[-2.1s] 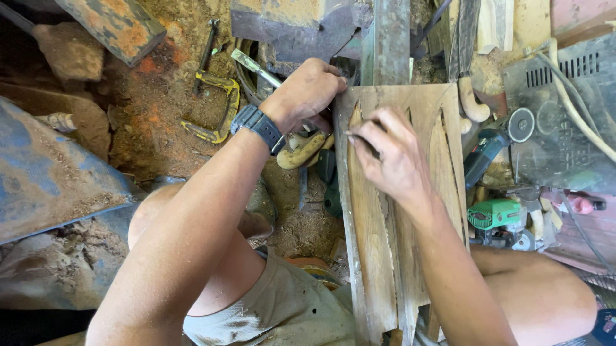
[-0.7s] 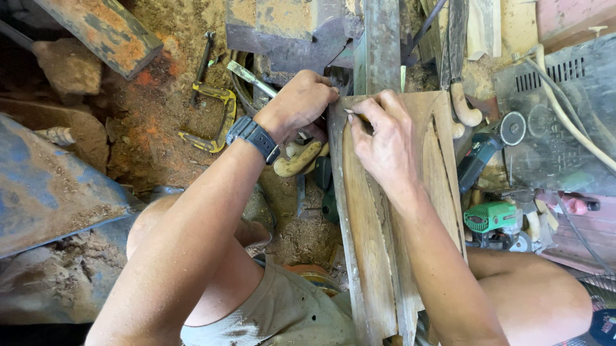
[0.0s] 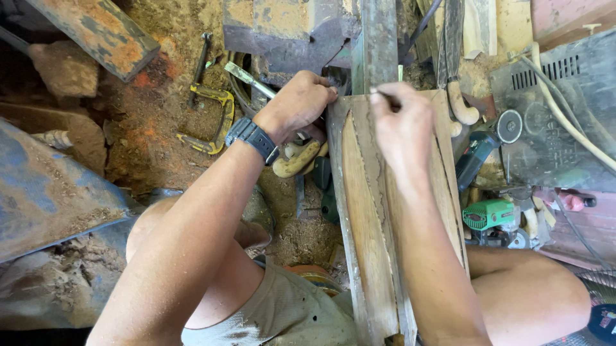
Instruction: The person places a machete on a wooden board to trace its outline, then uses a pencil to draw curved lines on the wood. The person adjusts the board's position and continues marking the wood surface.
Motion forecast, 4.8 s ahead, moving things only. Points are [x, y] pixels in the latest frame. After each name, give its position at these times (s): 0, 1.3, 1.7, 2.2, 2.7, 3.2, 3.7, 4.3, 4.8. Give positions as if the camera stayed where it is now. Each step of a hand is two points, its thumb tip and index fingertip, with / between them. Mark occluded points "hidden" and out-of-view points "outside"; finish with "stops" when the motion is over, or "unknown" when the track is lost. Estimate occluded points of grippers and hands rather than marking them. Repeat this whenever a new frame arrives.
short yellow pencil: [387, 97] [386, 112] stops
right hand: [374, 99]/[374, 93] [383, 97]/[375, 105] stops

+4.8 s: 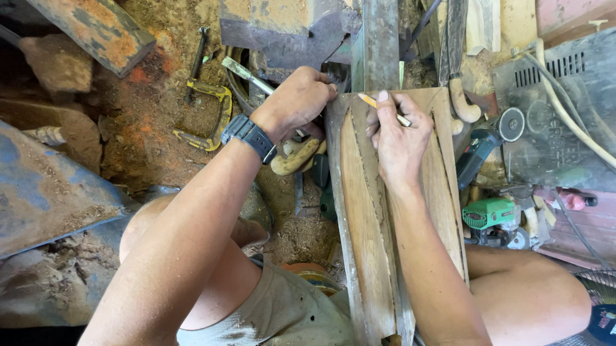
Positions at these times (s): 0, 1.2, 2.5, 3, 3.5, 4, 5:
wooden board with blade-shaped grooves: [398, 217] [397, 216] [395, 200] [406, 195] [405, 193] [408, 194] [410, 195]
short yellow pencil: [384, 110] [369, 138] [436, 114] [381, 106] [373, 107] [374, 110] [372, 121]
left hand: [334, 88]/[337, 95] [335, 86]/[337, 98] [329, 64]/[325, 68] [310, 73]/[307, 79] [309, 76]/[304, 83] [310, 76]/[304, 85] [371, 114]/[359, 94]
right hand: [382, 95]/[373, 105] [359, 130]/[358, 139] [431, 114]/[416, 105] [371, 101]/[364, 98] [363, 103]/[360, 106] [363, 105]/[360, 108] [372, 128]/[370, 107]

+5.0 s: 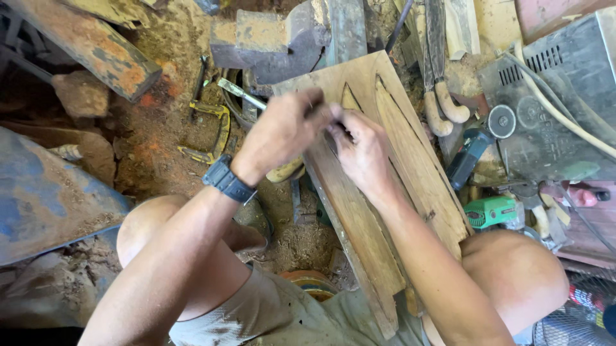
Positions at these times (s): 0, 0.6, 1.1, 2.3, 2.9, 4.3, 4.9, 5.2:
wooden board with blade-shaped grooves: [375, 185] [379, 187] [363, 188] [353, 190] [351, 191] [353, 190] [355, 186] [355, 184]
short yellow pencil: [332, 117] [296, 92] hidden hidden hidden hidden hidden hidden
left hand: [328, 110]/[317, 94] [291, 97]/[291, 85] [299, 94]/[297, 90] [301, 95]/[310, 83] [296, 114]/[312, 100] [302, 140]/[313, 124] [317, 201]/[317, 192] [314, 196]/[315, 187]
right hand: [333, 124]/[329, 105] [414, 130]/[430, 122] [402, 142]/[421, 138] [333, 123]/[332, 92] stops

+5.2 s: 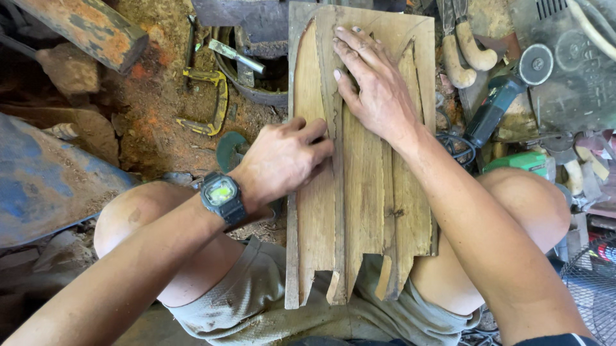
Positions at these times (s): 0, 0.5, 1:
left hand: [317, 164]/[318, 154] [325, 193]/[322, 184] [321, 176]/[317, 168]

